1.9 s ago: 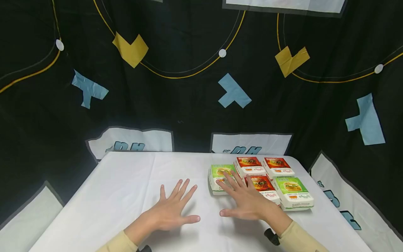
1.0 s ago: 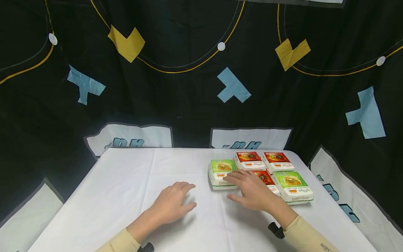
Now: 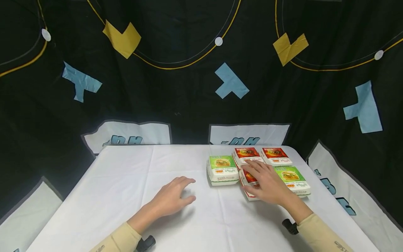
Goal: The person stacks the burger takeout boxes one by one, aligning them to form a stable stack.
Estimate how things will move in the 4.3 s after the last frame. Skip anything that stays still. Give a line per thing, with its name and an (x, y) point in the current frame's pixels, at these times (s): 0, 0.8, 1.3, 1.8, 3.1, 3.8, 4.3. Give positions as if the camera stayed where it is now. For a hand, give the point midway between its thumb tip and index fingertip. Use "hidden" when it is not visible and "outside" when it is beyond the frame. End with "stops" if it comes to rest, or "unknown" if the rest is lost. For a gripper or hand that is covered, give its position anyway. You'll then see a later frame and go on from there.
green-topped burger box: (223, 170) (223, 170) (223, 170) (223, 170) (224, 171) (217, 172) (211, 171)
left hand: (191, 188) (207, 179) (217, 172) (221, 168) (221, 171) (214, 173) (208, 173)

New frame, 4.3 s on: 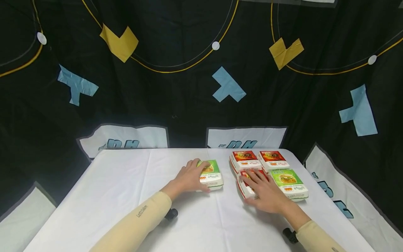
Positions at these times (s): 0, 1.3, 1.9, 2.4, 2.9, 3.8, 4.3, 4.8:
green-topped burger box: (208, 174) (190, 175) stops
red-topped burger box: (255, 185) (255, 185) (255, 188) (255, 188) (255, 189) (251, 190) (250, 190) (244, 187)
left hand: (206, 176) (188, 176) (186, 176) stops

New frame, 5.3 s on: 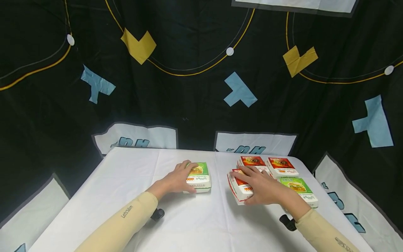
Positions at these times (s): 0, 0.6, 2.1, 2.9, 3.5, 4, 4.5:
red-topped burger box: (246, 186) (238, 178) (223, 168) (215, 166) (212, 165) stops
right hand: (231, 187) (224, 179) (208, 170) (200, 166) (197, 167) (195, 167) (199, 167)

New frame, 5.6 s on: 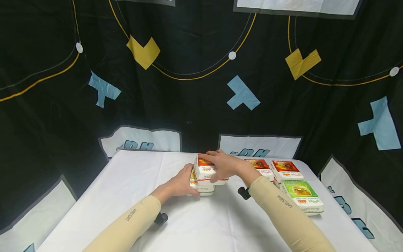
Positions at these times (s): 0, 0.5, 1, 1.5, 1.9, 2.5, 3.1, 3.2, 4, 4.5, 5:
red-topped burger box: (211, 168) (211, 168) (208, 168) (206, 168) (203, 167) stops
left hand: (194, 179) (194, 177) (192, 177) (192, 177) (192, 176) (195, 178) (190, 175) (190, 175) (191, 174) (189, 165) (191, 163)

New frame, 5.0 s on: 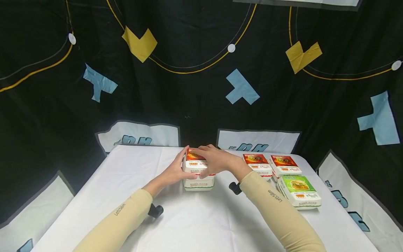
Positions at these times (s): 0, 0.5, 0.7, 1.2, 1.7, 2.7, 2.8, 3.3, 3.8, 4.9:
right hand: (191, 164) (191, 164) (191, 164) (193, 164) (198, 164) (238, 166) (242, 166) (256, 170) (267, 174) (279, 182)

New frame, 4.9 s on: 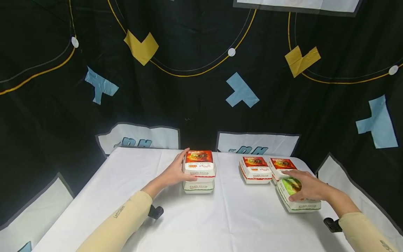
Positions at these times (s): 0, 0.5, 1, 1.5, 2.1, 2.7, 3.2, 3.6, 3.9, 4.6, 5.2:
green-topped burger box: (298, 194) (298, 194) (298, 194) (299, 195) (299, 195) (299, 195) (298, 195) (297, 192) (295, 190) (293, 185) (285, 181)
right hand: (279, 185) (280, 188) (282, 190) (283, 194) (284, 196) (284, 195) (284, 194) (282, 193) (281, 191) (280, 185) (272, 180)

